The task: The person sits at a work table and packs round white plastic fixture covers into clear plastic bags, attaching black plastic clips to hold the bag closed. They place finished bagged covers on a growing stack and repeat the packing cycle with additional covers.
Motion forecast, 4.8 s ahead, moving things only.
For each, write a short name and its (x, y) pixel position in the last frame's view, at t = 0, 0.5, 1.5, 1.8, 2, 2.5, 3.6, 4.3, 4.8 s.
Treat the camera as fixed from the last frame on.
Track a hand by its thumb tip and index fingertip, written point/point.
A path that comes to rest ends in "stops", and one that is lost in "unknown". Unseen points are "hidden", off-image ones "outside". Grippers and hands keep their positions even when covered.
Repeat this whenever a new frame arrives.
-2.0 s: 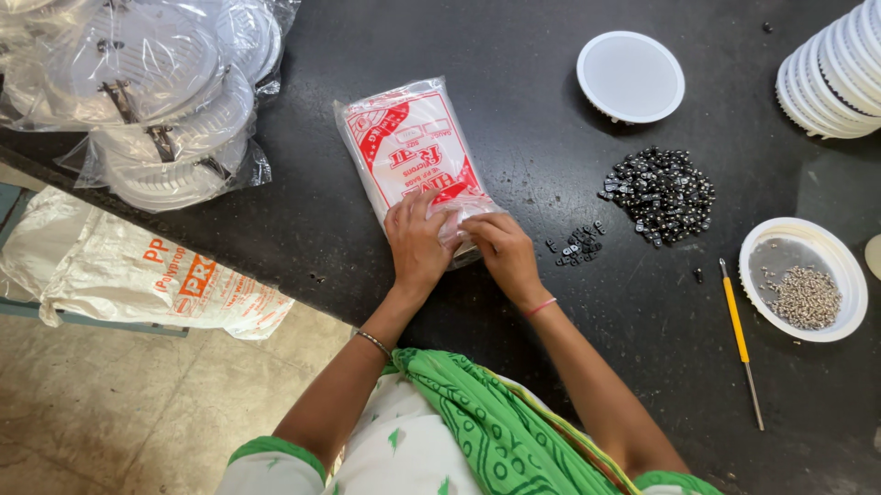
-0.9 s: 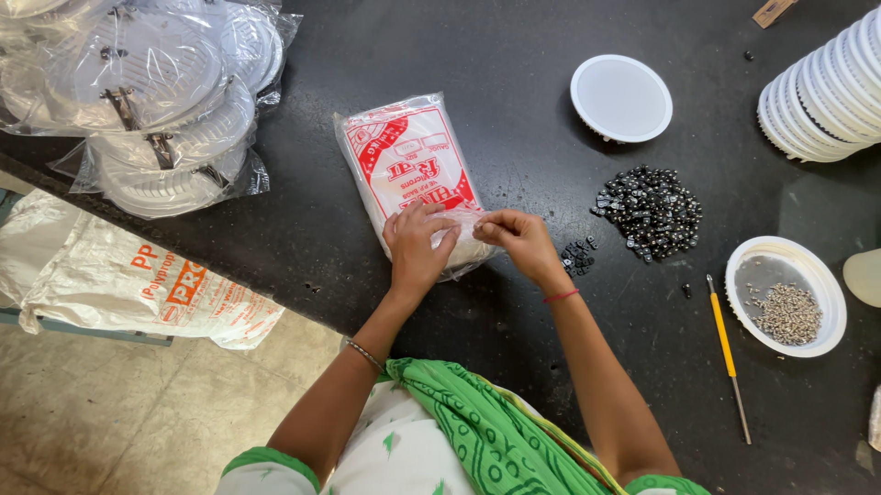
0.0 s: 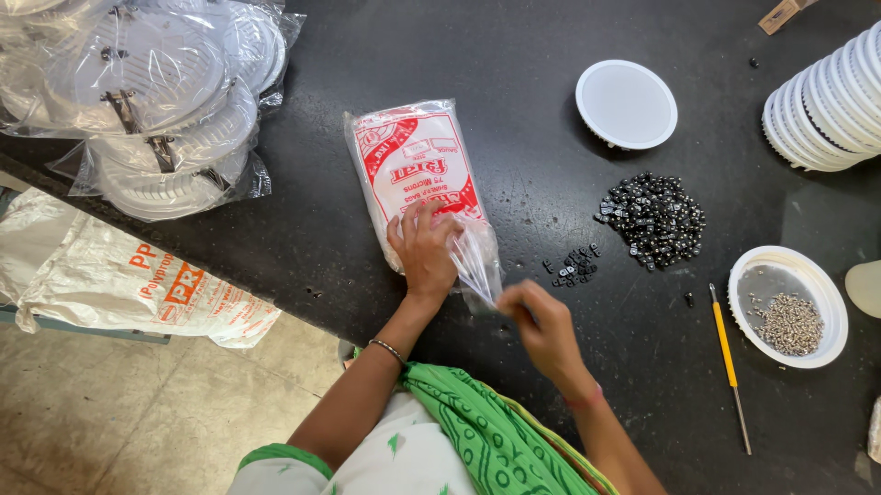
clear plastic bag: (476, 268) (588, 347) (434, 259) (439, 266) (420, 250) (393, 236) outside (410, 144) (390, 104)
left hand: (454, 237)/(456, 230) (482, 258)/(477, 233) (414, 179)/(419, 171) (415, 183)/(416, 167) (380, 155)/(377, 148) (361, 124)/(373, 146) (354, 80)/(376, 20) (410, 253)/(444, 216) (375, 156)/(393, 127)
right hand: (515, 310)/(505, 305) (730, 276)/(717, 276) (488, 199)/(500, 179) (480, 155)/(486, 145) (513, 163)/(516, 160) (505, 172)/(496, 178) (498, 93)/(485, 54) (386, 138)/(424, 80) (391, 193)/(386, 180)

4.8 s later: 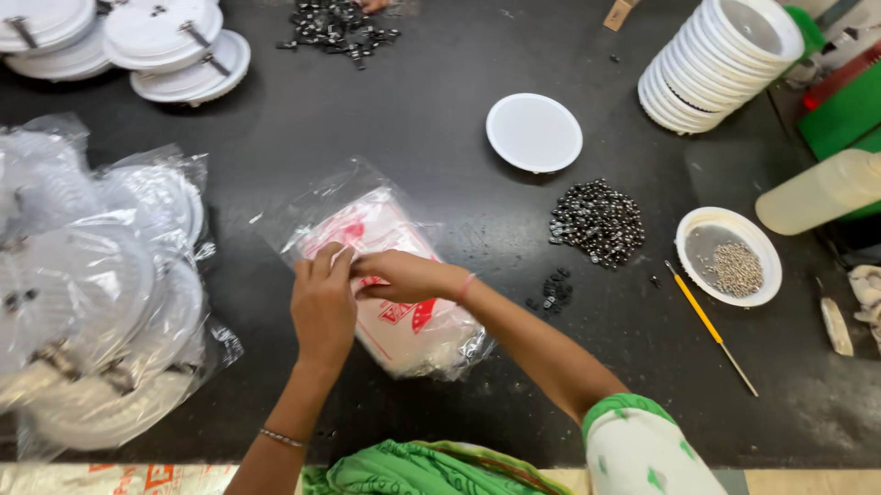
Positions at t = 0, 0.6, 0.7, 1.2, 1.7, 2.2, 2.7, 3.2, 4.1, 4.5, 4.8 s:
clear plastic bag: (337, 220) (355, 203) (351, 205) (338, 241) (310, 296) (320, 290) (373, 267) (377, 263) (410, 241) (420, 388) (409, 402)
round white fixture cover: (534, 132) (539, 127) (535, 116) (516, 260) (451, 282) (390, 291) (425, 263) (388, 244) (414, 239) (423, 401) (417, 413)
left hand: (344, 276)/(351, 244) (376, 252)/(392, 213) (381, 253)/(398, 213) (410, 288)/(419, 235) (397, 320)/(399, 260) (395, 315)/(409, 260) (414, 325)/(447, 277) (376, 359)/(417, 294) (368, 256)/(379, 251) (335, 308)/(385, 330) (381, 355)/(388, 335)
right hand: (369, 298)/(357, 286) (534, 155)/(532, 134) (554, 139)/(551, 122) (584, 238)/(567, 235) (509, 256)/(493, 256) (448, 266)/(438, 266) (485, 270)/(476, 267) (446, 247)/(439, 241) (564, 204)/(558, 191) (462, 321)/(441, 326) (451, 339)/(432, 338)

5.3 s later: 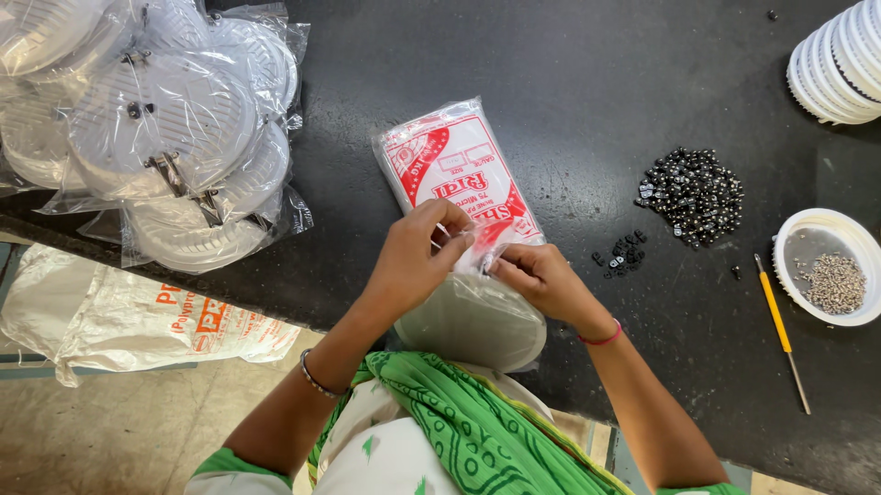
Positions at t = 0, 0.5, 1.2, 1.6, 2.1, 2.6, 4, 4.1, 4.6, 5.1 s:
clear plastic bag: (471, 309) (469, 317) (466, 325) (461, 302) (365, 75) (343, 125) stops
round white fixture cover: (471, 323) (467, 331) (467, 332) (462, 307) (365, 75) (342, 126) stops
left hand: (470, 237)/(462, 224) (477, 272)/(465, 241) (451, 283)/(473, 281) (414, 243)/(434, 229) (321, 253)/(329, 243) (352, 207)/(357, 190) (400, 206)/(402, 180) (406, 207)/(408, 186) (422, 208)/(415, 189) (413, 197)/(405, 181)
right hand: (496, 267)/(488, 268) (491, 267)/(496, 280) (494, 266)/(492, 276) (503, 247)/(494, 235) (403, 95)/(422, 86) (417, 169)/(419, 159) outside outside outside outside

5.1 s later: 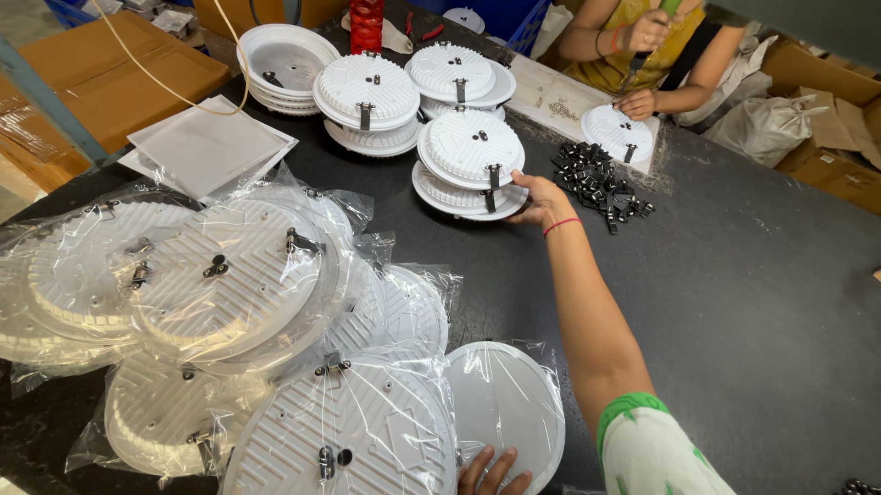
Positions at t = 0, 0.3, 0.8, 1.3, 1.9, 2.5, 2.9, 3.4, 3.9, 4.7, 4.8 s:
round white fixture cover: (472, 144) (494, 163) (601, 276) (714, 393) (791, 409) (851, 403) stops
round white fixture cover: (467, 166) (488, 183) (603, 305) (748, 448) (772, 453) (747, 438) (728, 431) (736, 371) (735, 323) stops
round white fixture cover: (465, 190) (483, 208) (592, 335) (725, 489) outside outside outside (764, 482) (757, 472) (847, 486) (823, 493)
round white fixture cover: (469, 201) (486, 220) (597, 352) outside (768, 461) (759, 447) (756, 451) (756, 451) (756, 451) (677, 403) (673, 400)
left hand: (537, 488)/(529, 466) (523, 492)/(524, 470) outside/(531, 469) (706, 382)/(695, 378) (718, 413)/(701, 417) (704, 409)/(682, 417) (672, 430)/(663, 415) outside/(710, 445) outside/(708, 445) (623, 392)/(599, 387) (617, 394)/(595, 386)
right hand: (508, 165)/(505, 172) (530, 189)/(521, 192) (665, 325)/(646, 319) (785, 473)/(772, 467) outside (877, 475)/outside (795, 465)/(780, 462) (814, 400)/(787, 391) (771, 404)/(755, 405) outside outside

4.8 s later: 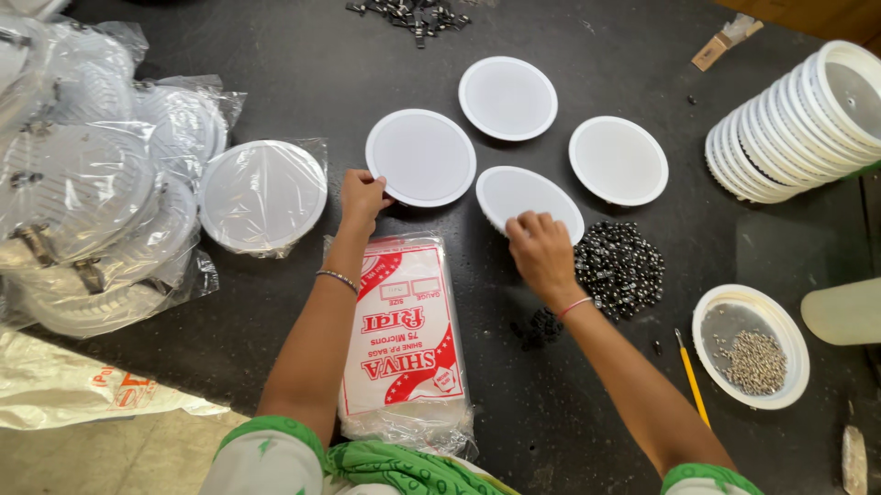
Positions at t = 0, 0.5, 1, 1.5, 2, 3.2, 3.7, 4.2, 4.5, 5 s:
clear plastic bag: hidden hidden hidden hidden hidden (560, 445) (440, 341) (437, 356) (403, 338) (350, 329)
left hand: (387, 168)/(375, 167) (366, 335)/(358, 307) (430, 422)/(427, 416) (448, 412)/(443, 405) (436, 439)/(434, 411) (546, 328)/(540, 302) (377, 234)/(383, 229) (377, 261)/(371, 248) (334, 254)/(330, 242) (293, 211)/(304, 215)
right hand: (514, 237)/(513, 222) (502, 314)/(506, 303) (466, 479)/(454, 463) (481, 429)/(481, 426) (488, 436)/(494, 423) (565, 359)/(585, 331) (543, 338)/(547, 314) (470, 244)/(474, 234) (461, 226)/(462, 220) (442, 214)/(432, 215)

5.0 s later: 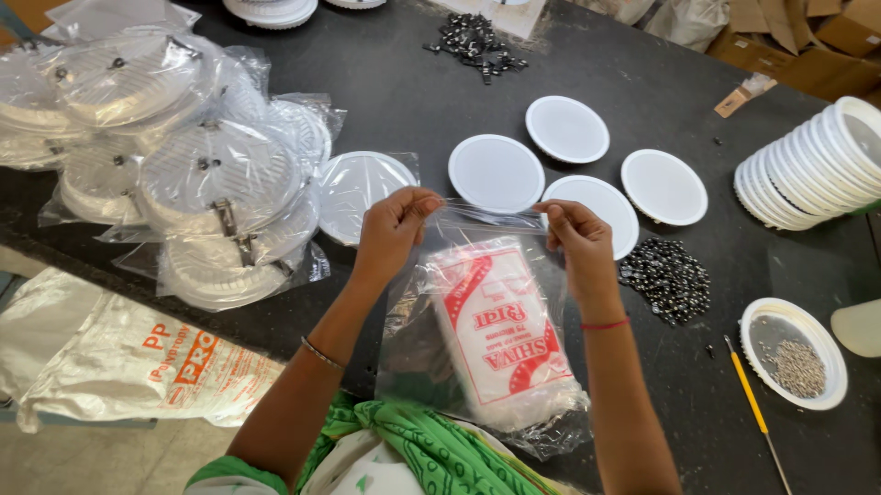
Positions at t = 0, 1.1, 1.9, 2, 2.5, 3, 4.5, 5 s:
round white fixture cover: (496, 173) (496, 173) (496, 173) (496, 173) (496, 173) (496, 171) (527, 307) (508, 292)
clear plastic bag: (468, 309) (408, 154) (431, 260) (441, 272) (401, 206) (410, 202) (530, 306) (513, 305)
left hand: (433, 203)/(436, 208) (398, 251)/(418, 196) (433, 304)/(446, 281) (462, 344)/(484, 315) (400, 265)/(406, 234) (424, 256)/(440, 238) (542, 387)/(595, 349) (459, 365)/(496, 291)
right hand: (555, 212)/(540, 215) (498, 248)/(498, 222) (416, 292)/(416, 246) (432, 265)/(433, 220) (409, 294)/(397, 278) (472, 205)/(480, 176) (591, 345)/(576, 333) (555, 332)/(548, 316)

